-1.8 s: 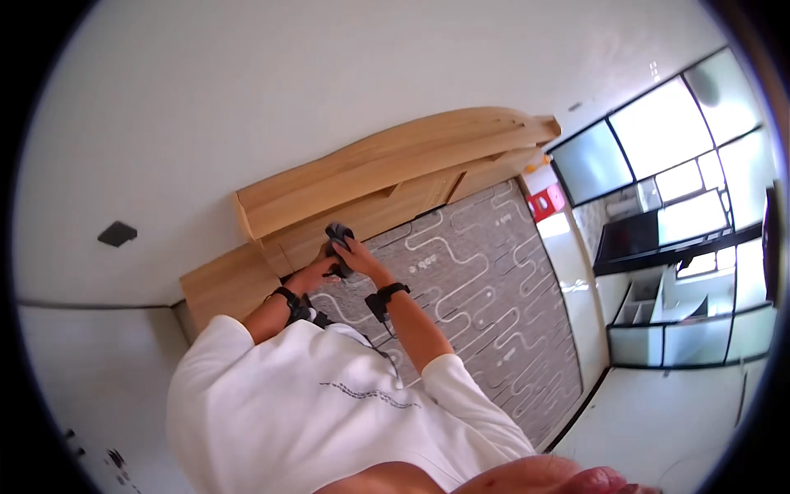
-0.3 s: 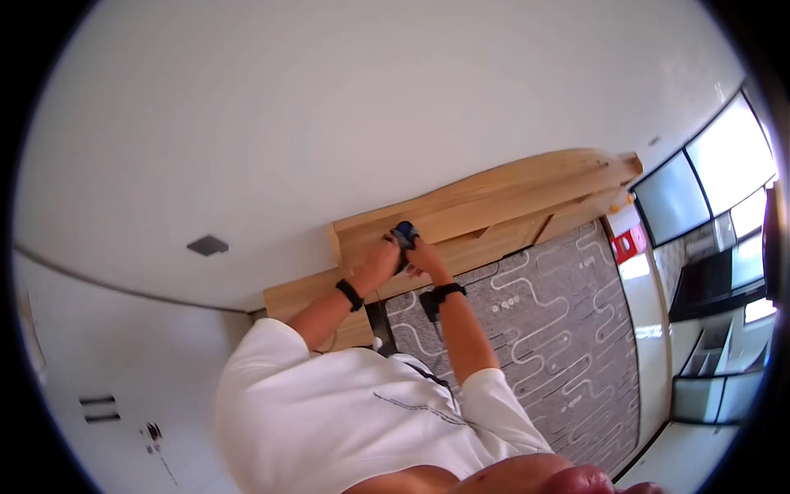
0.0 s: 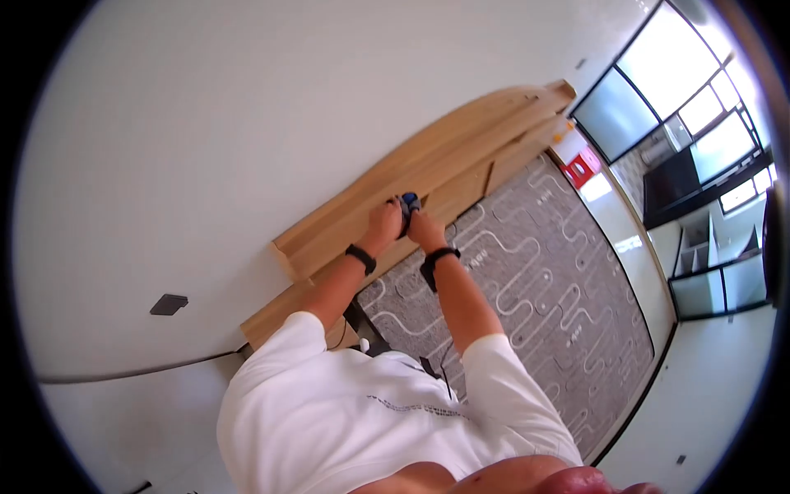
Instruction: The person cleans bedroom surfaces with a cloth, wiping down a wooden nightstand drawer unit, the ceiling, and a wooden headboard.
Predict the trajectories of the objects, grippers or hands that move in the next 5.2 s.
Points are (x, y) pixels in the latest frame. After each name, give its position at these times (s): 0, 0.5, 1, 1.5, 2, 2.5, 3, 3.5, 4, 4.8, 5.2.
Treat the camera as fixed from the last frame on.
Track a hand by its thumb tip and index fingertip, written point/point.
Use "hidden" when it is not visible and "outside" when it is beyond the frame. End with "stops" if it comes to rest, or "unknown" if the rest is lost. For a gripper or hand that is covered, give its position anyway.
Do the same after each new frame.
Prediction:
gray and blue cleaning cloth: (409, 207) (356, 279) (399, 207) (405, 176) (361, 201) (389, 170) (448, 126) (364, 191) (346, 206) (361, 226) (318, 262)
left hand: (396, 202)/(390, 195) (355, 244)/(353, 240) (384, 204)/(388, 196) (351, 224)/(353, 205) (357, 228)/(354, 215) (357, 225)/(352, 205) (357, 222)/(354, 203) (357, 227)/(352, 208) (276, 258)/(271, 270) (278, 254)/(286, 267) (279, 254)/(284, 269)
right hand: (411, 215)/(414, 208) (366, 269)/(365, 265) (401, 210)/(397, 193) (400, 189)/(400, 172) (357, 216)/(344, 202) (401, 158)/(389, 149) (447, 123)/(444, 106) (364, 191)/(355, 180) (336, 215)/(328, 202) (351, 219)/(363, 210) (317, 262)/(324, 247)

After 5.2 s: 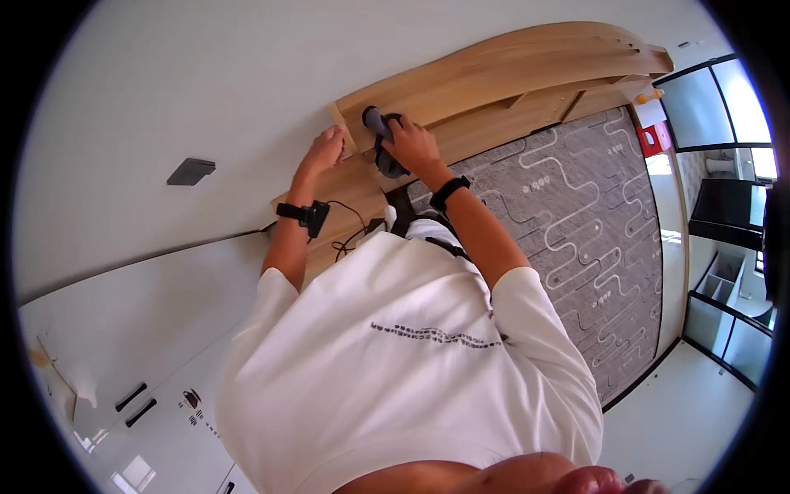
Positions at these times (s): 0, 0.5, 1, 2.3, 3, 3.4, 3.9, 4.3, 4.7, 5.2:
gray and blue cleaning cloth: (385, 140) (407, 122) (476, 97) (511, 105) (511, 73) (536, 92) (498, 113) (481, 112) (476, 102) (353, 130)
left hand: (339, 122)/(340, 141) (337, 123)/(340, 142) (337, 122)/(335, 137) (478, 99)/(487, 84) (484, 98)/(491, 69) (483, 98)/(491, 67) (482, 97)/(493, 79) (484, 102)/(485, 86) (481, 126)/(465, 85) (378, 167)/(365, 117)
right hand: (384, 139)/(395, 125) (406, 131)/(403, 115) (462, 102)/(456, 98) (521, 99)/(522, 84) (509, 80)/(502, 71) (542, 82)/(538, 69) (513, 100)/(512, 85) (487, 95)/(492, 94) (465, 91)/(471, 84) (360, 131)/(350, 115)

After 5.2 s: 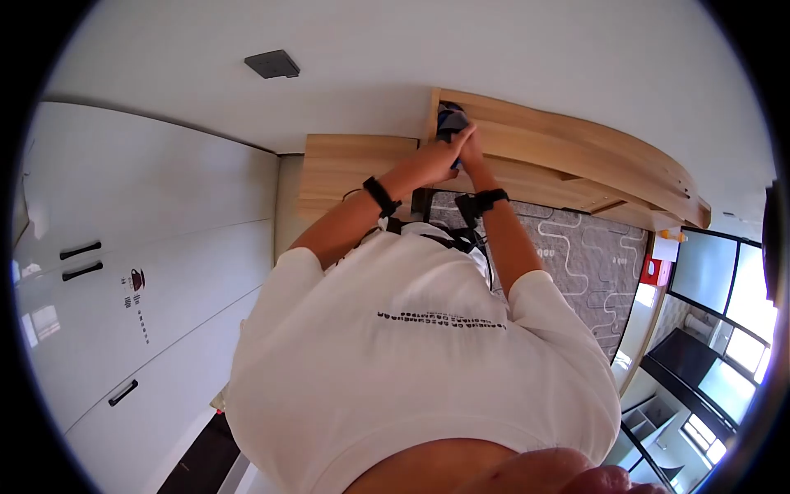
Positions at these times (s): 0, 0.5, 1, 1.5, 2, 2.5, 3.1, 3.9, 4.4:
gray and blue cleaning cloth: (451, 125) (450, 120) (496, 130) (531, 159) (489, 151) (558, 180) (486, 166) (488, 156) (549, 178)
left hand: (454, 169)/(471, 123) (439, 128)/(428, 97) (444, 104)/(434, 86) (443, 104)/(436, 90) (443, 107)/(441, 84) (443, 106)/(440, 91) (444, 118)/(436, 100) (443, 113)/(440, 93) (440, 117)/(437, 106)
right hand: (452, 129)/(451, 109) (453, 118)/(454, 95) (488, 128)/(492, 105) (543, 149)/(548, 136) (480, 146)/(486, 133) (571, 168)/(578, 157) (491, 155)/(496, 144) (478, 154)/(482, 140) (560, 167)/(567, 157)

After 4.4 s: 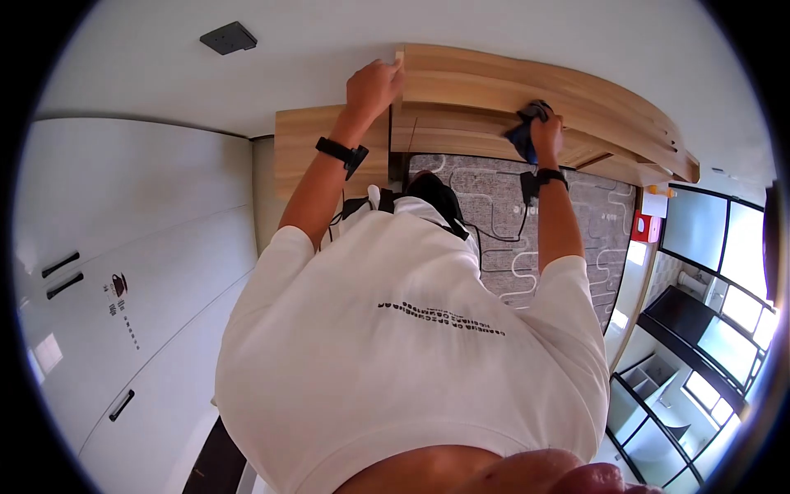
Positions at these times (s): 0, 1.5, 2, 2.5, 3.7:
gray and blue cleaning cloth: (527, 128) (486, 126) (499, 134) (516, 136) (478, 119)
left hand: (405, 70)/(401, 60) (474, 143)/(473, 125) (483, 134)/(492, 119) (519, 123)/(518, 116) (460, 134)/(477, 117)
right hand: (537, 117)/(544, 106) (481, 116)/(490, 108) (499, 117)/(505, 112) (519, 115)/(526, 105) (477, 123)/(487, 113)

